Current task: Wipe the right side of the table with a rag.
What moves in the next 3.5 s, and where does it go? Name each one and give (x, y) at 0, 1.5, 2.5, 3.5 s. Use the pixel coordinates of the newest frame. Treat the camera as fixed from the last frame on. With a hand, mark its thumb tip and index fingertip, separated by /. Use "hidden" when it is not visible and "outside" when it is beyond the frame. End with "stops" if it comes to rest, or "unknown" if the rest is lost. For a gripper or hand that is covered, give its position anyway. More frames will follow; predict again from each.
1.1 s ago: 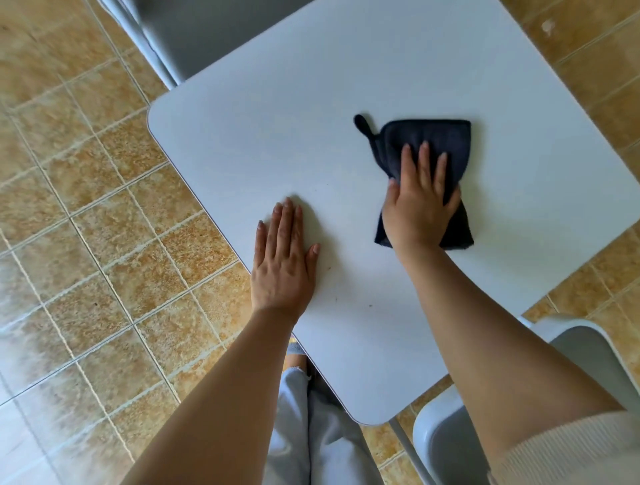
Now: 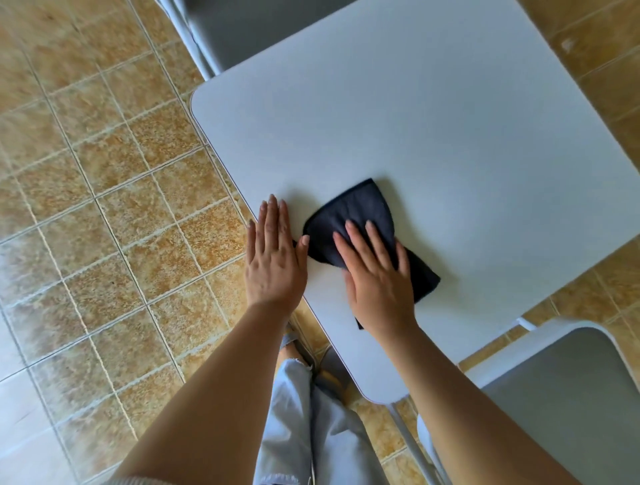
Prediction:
dark navy rag: (362, 243) (317, 245) (462, 321) (373, 312)
left hand: (305, 235)/(279, 204) (282, 283)/(259, 247) (347, 304)/(335, 266) (350, 323)/(343, 283)
right hand: (355, 267)/(350, 235) (299, 264)/(295, 234) (440, 340)/(449, 307) (380, 343)/(392, 309)

